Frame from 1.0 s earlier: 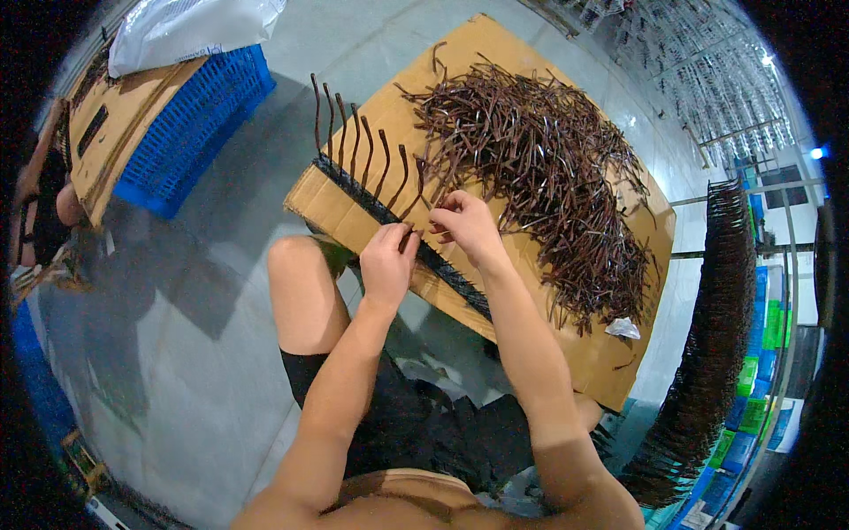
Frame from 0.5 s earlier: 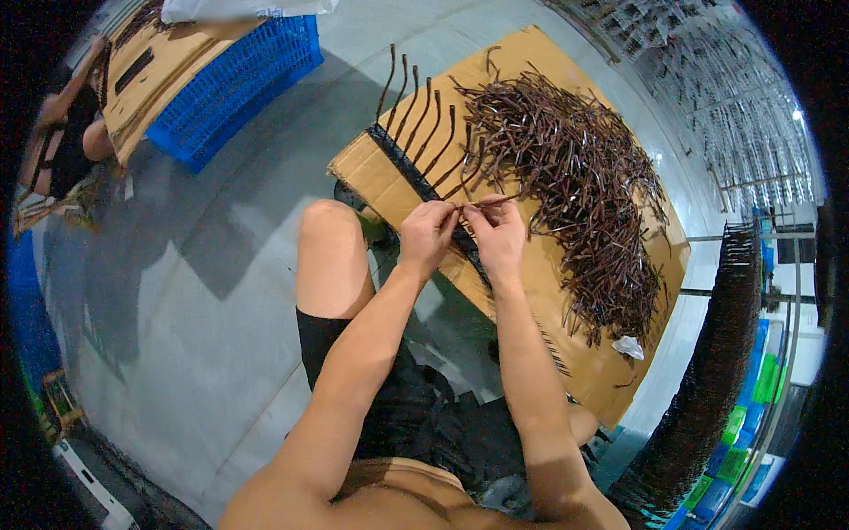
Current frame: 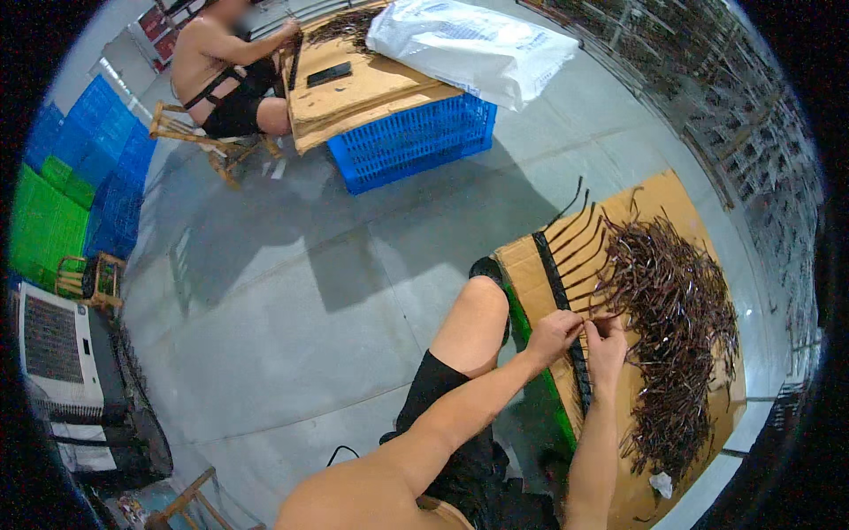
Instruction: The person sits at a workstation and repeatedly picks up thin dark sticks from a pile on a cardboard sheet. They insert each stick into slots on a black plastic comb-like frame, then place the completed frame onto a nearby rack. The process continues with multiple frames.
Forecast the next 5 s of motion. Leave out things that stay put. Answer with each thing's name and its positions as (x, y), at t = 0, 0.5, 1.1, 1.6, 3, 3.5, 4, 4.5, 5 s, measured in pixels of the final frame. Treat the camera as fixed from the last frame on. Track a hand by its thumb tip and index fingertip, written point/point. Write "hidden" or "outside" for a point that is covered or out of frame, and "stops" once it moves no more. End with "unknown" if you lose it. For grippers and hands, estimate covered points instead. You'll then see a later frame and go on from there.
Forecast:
thin curved brown stick: (604, 317) (598, 313) (592, 318) (593, 320) (581, 305) (585, 301) (587, 302) (577, 299) (577, 286)
thin curved brown stick: hidden hidden hidden hidden hidden (612, 349) (607, 333) (586, 310) (581, 301)
left hand: (580, 328)/(579, 321) (571, 328)/(572, 321) (571, 327)/(568, 321) (572, 330)/(571, 324) (566, 335)/(564, 325) (570, 332)/(564, 324) (566, 331)/(565, 326) stops
right hand: (587, 324)/(594, 320) (592, 317)/(597, 310) (589, 319)/(593, 318) (593, 321)/(598, 318) (593, 301)/(592, 300) (599, 367)/(602, 363) (586, 329)/(586, 329) (569, 327)/(577, 325) (583, 316)/(584, 329)

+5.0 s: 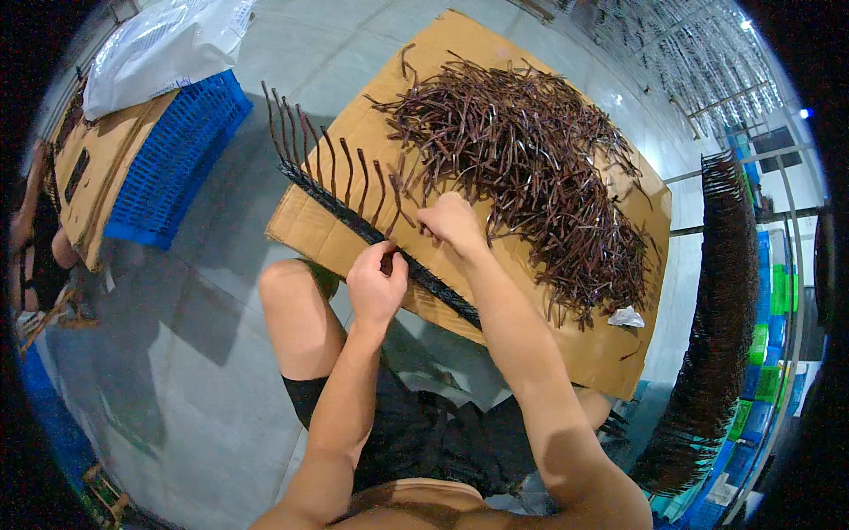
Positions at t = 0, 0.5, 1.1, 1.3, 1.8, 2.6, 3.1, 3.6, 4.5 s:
thin curved brown stick: (382, 195) (378, 194) (368, 190) (378, 189) (368, 188) (366, 183) (359, 178) (354, 176) (362, 170)
thin curved brown stick: (398, 207) (394, 207) (385, 205) (393, 203) (383, 200) (381, 196) (373, 189) (369, 188) (376, 182)
thin curved brown stick: (414, 223) (428, 218) (406, 219) (414, 217) (405, 213) (402, 211) (397, 203) (391, 202) (397, 195)
thin curved brown stick: hidden hidden hidden hidden (441, 228) (416, 225) (409, 216) (405, 214) (411, 206)
thin curved brown stick: hidden hidden hidden hidden hidden hidden (445, 195) (448, 232) (427, 223)
left hand: (397, 250)/(390, 245) (395, 251)/(390, 245) (388, 249)/(382, 249) (405, 257)/(402, 251) (401, 256)/(399, 249) (401, 252)/(394, 246) (406, 259)/(395, 250) (406, 259)/(403, 254) (419, 268)/(410, 258)
right hand: (419, 214)/(431, 225) (410, 236)/(417, 230) (405, 189)/(413, 189) (401, 181)/(416, 190) (415, 250)/(421, 242) (404, 187)/(395, 178) (440, 209)/(442, 200) (430, 244)/(432, 237) (436, 253)/(434, 251)

